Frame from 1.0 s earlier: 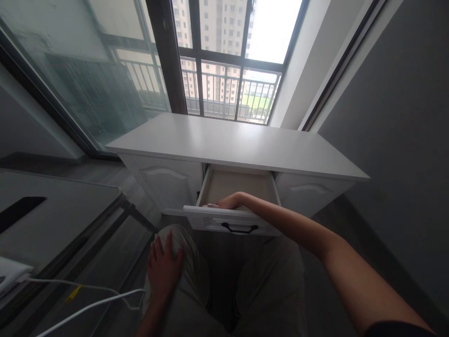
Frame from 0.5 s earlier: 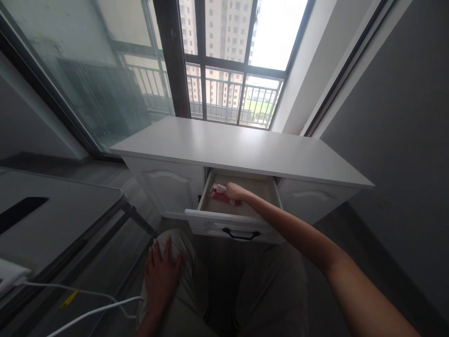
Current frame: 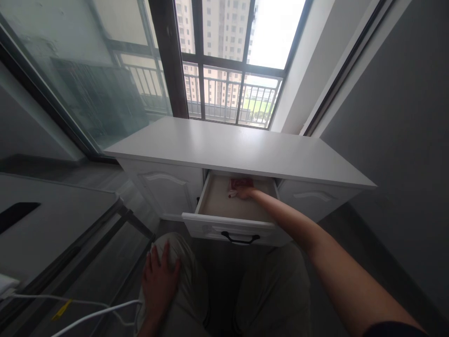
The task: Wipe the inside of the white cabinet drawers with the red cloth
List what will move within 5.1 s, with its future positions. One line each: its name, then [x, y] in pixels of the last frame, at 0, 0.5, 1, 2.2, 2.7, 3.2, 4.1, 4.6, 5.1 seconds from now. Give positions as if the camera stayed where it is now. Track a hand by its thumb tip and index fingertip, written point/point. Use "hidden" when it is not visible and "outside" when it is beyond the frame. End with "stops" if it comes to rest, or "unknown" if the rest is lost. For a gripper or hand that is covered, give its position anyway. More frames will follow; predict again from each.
red cloth: [241, 185] [241, 182] hidden [257, 186] [261, 199] [267, 216] [219, 182] [216, 186] [212, 191]

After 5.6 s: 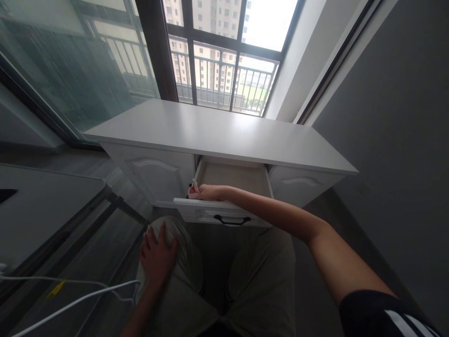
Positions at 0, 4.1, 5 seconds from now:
red cloth: [193, 190] [211, 165] [239, 169]
right hand: [193, 202]/[195, 201] [216, 166]/[215, 167] unknown

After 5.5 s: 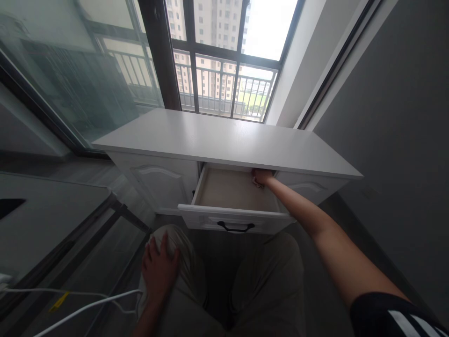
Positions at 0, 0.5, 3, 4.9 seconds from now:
red cloth: [257, 177] [256, 201] [198, 199] [324, 215]
left hand: [175, 247]/[164, 234] [175, 247]/[164, 234] [173, 248]/[163, 235] [240, 240]/[241, 233]
right hand: [257, 177]/[257, 175] [257, 206]/[259, 205] [201, 206]/[203, 206] [329, 219]/[328, 204]

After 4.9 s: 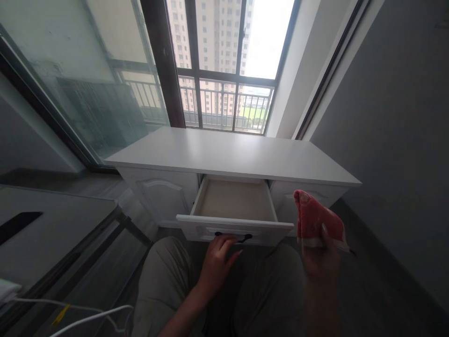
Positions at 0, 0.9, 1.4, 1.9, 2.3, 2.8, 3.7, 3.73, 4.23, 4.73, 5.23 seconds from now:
red cloth: [317, 223] [322, 223] [321, 225] [311, 225] [312, 229] [311, 230] [308, 234] [309, 234] [319, 238] [318, 241] [308, 239]
white drawer with black handle: [234, 215] [234, 202] [235, 190] stops
left hand: [236, 251]/[237, 243] [242, 223]/[243, 222] [242, 199]/[241, 199] [242, 194]/[242, 193] [242, 193]/[242, 192] [242, 193]/[241, 192] [234, 211]/[234, 207] [234, 214]/[234, 210] [240, 220]/[238, 213] [242, 226]/[241, 212] [238, 239]/[238, 223]
right hand: [321, 226]/[321, 211] [336, 229]/[326, 218] [348, 237]/[335, 222] [313, 232]/[316, 222] [326, 237]/[316, 225] [333, 240]/[318, 227] [332, 242]/[316, 228] [332, 242]/[316, 228] [342, 249]/[327, 235] [339, 250]/[324, 235] [330, 247]/[316, 233]

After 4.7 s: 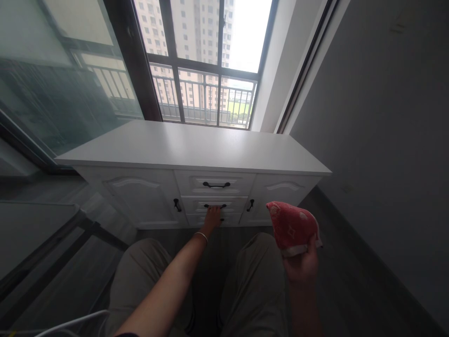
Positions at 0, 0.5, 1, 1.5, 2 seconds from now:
red cloth: [293, 227] [285, 226] [277, 222] [271, 222] [260, 223]
white drawer with black handle: [215, 205] [215, 211] [214, 222] [214, 229] [214, 229]
left hand: [226, 221]/[224, 207] [222, 234]/[222, 218] [222, 257]/[221, 238] [221, 271]/[221, 250] [220, 272]/[221, 252]
right hand: [311, 234]/[298, 221] [303, 231]/[291, 220] [293, 227]/[281, 217] [286, 226]/[277, 216] [274, 225]/[267, 217]

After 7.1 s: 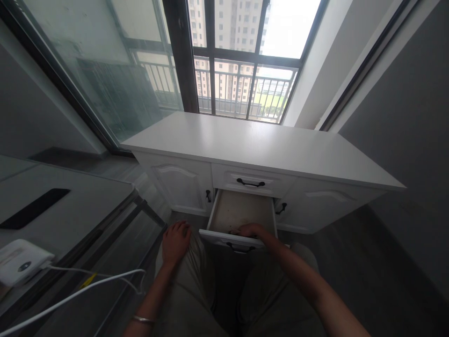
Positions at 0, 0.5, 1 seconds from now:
red cloth: [236, 231] [238, 220] [240, 210]

